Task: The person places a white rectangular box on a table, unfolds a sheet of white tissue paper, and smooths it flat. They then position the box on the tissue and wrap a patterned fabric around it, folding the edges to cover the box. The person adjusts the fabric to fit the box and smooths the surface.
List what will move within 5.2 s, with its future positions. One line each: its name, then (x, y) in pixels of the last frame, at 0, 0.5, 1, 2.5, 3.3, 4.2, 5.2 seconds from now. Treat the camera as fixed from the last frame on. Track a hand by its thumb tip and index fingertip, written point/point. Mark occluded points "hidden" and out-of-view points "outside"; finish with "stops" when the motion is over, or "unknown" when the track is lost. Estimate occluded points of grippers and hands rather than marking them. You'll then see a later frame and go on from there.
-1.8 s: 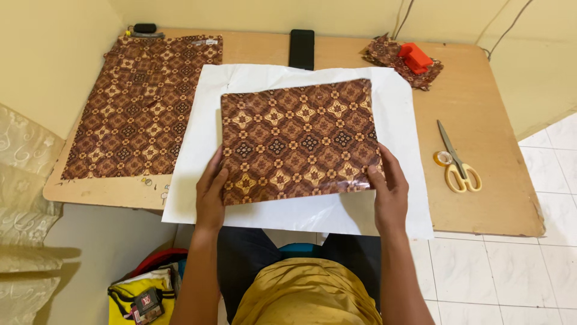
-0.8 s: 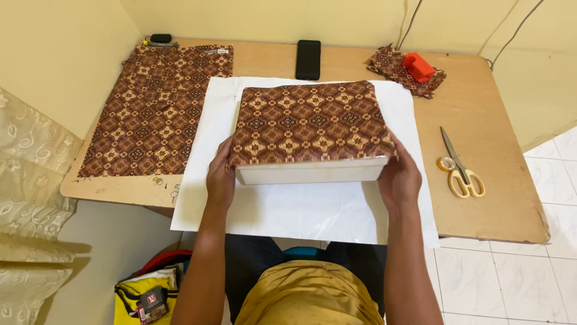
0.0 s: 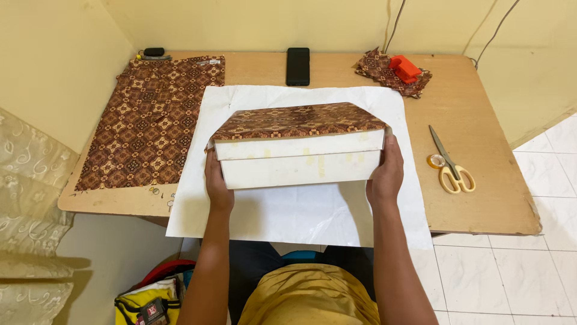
large white paper sheet: (302, 167) (302, 167) (302, 167) (302, 167) (302, 167) (302, 167) (296, 156)
left hand: (215, 159)/(215, 144) (216, 160)/(219, 143) (209, 159)/(225, 148) (272, 202)/(263, 191) (262, 190)/(244, 136) (262, 190)/(249, 136) (260, 176)/(257, 155)
right hand: (392, 139)/(379, 126) (401, 139)/(382, 136) (397, 147)/(378, 142) (339, 95)/(352, 88) (334, 101)/(346, 89) (351, 115)/(359, 112) (339, 161)/(356, 132)

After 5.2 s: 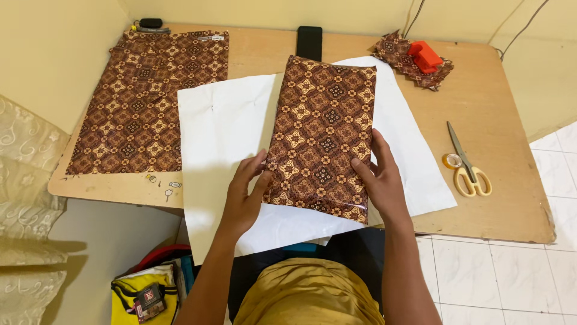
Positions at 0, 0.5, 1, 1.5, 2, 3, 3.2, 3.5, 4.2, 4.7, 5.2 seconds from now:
left hand: (269, 173)/(266, 150) (269, 178)/(269, 160) (268, 161)/(268, 141) (265, 161)/(265, 141) (288, 210)/(282, 150) (291, 207)/(284, 150) (300, 209)/(285, 149) (307, 204)/(281, 150) (305, 204)/(282, 151) (305, 207)/(281, 150) (305, 198)/(312, 178)
right hand: (353, 160)/(372, 130) (361, 152)/(367, 126) (365, 150)/(366, 128) (368, 149)/(365, 131) (361, 181)/(366, 126) (355, 181)/(365, 126) (355, 175)/(366, 127) (353, 129)/(364, 118) (321, 90)/(333, 60) (323, 88)/(334, 68) (320, 75)/(329, 65)

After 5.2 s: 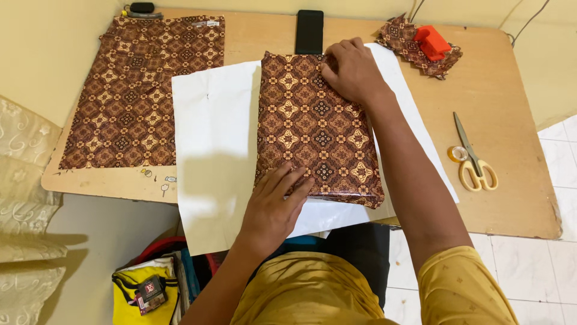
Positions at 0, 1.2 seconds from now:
right hand: (323, 65)/(332, 54) (310, 57)/(322, 40)

